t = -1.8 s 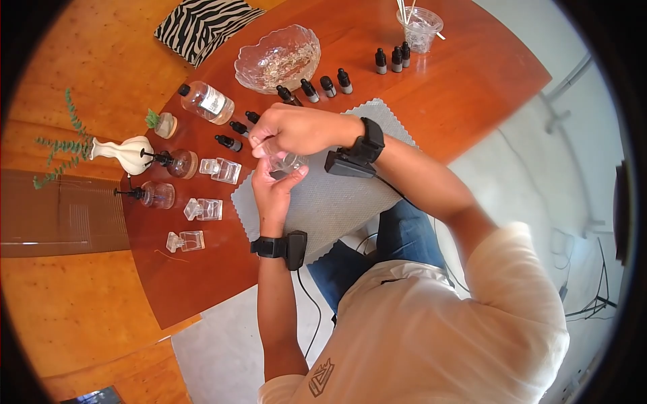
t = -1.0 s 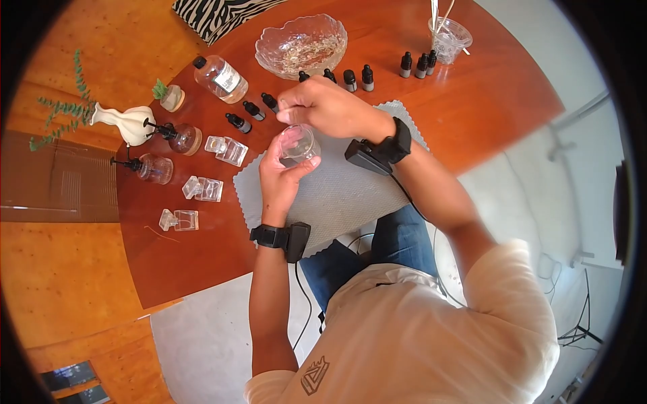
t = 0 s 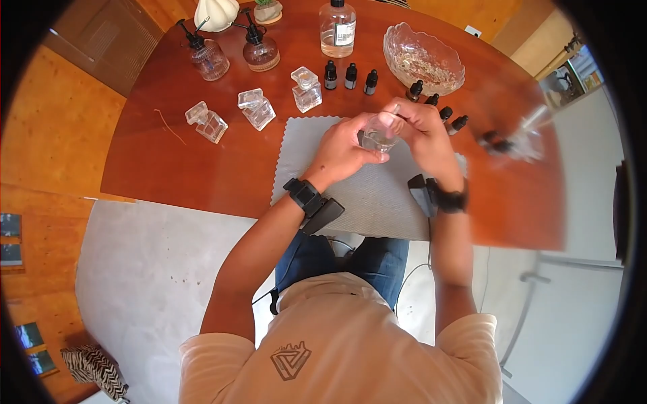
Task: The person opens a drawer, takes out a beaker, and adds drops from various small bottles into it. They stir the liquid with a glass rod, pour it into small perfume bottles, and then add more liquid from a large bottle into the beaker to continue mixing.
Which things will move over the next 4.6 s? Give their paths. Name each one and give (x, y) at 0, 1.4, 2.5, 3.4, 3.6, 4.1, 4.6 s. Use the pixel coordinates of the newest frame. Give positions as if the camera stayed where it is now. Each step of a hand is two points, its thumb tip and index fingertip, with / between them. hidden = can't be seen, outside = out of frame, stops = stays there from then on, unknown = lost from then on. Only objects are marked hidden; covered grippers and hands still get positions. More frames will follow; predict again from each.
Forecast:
thin glass stirring rod: (385, 125) (388, 126) (389, 129) (398, 126) (399, 127) (401, 128) (401, 132)
right hand: (387, 111)/(388, 119) (389, 117)/(392, 124) (392, 111)/(393, 120) (400, 111)/(406, 118) (401, 112)/(407, 119) (403, 116)/(408, 122) (403, 120)/(408, 124)

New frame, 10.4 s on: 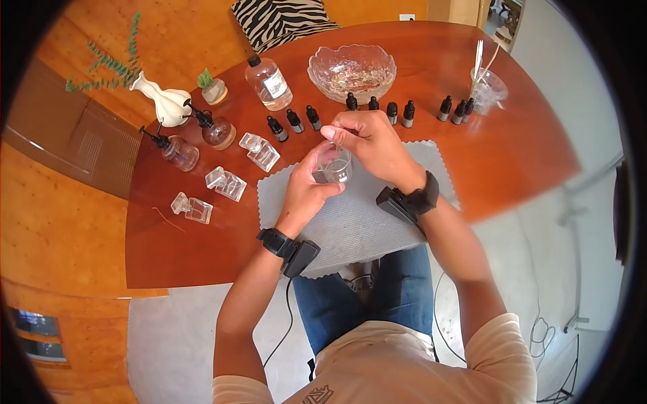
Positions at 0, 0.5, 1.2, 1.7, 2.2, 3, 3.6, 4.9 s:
right hand: (325, 132)/(339, 144) (324, 130)/(340, 145) (324, 135)/(336, 148) (325, 133)/(340, 147) (325, 131)/(337, 145) (327, 126)/(351, 144) stops

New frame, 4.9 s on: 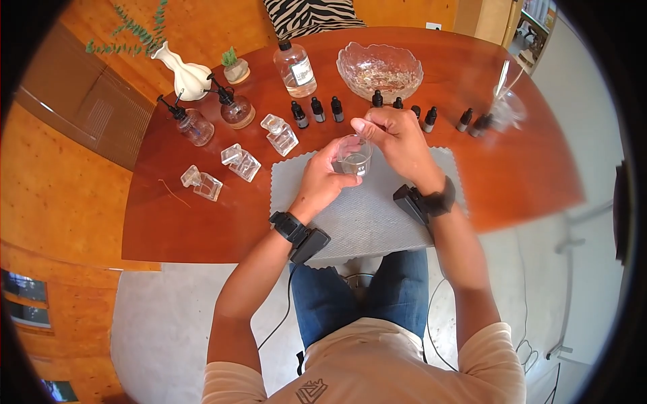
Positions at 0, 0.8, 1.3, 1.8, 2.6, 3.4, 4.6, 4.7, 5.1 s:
right hand: (356, 120)/(375, 135) (354, 121)/(374, 136) (354, 119)/(373, 136) (352, 120)/(376, 137) (352, 121)/(374, 137) (349, 122)/(363, 139) (354, 118)/(360, 138) stops

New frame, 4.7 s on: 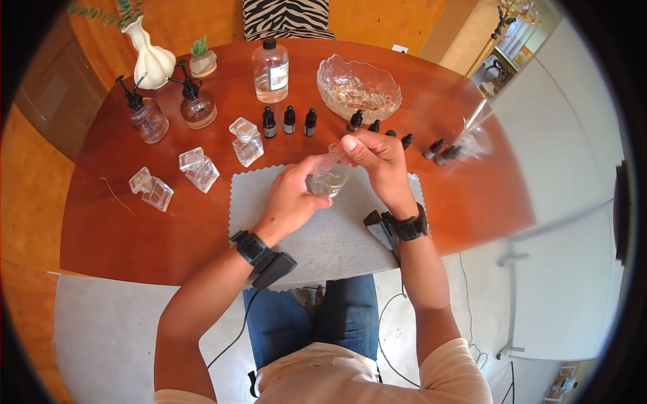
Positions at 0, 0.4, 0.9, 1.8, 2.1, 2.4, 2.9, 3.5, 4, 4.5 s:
right hand: (344, 138)/(343, 160) (340, 144)/(341, 161) (350, 137)/(358, 158) (349, 136)/(360, 158) (350, 136)/(362, 160) (348, 139)/(356, 160) (343, 144)/(348, 160) (345, 143)/(351, 160) (347, 143)/(351, 162) (342, 147)/(347, 164)

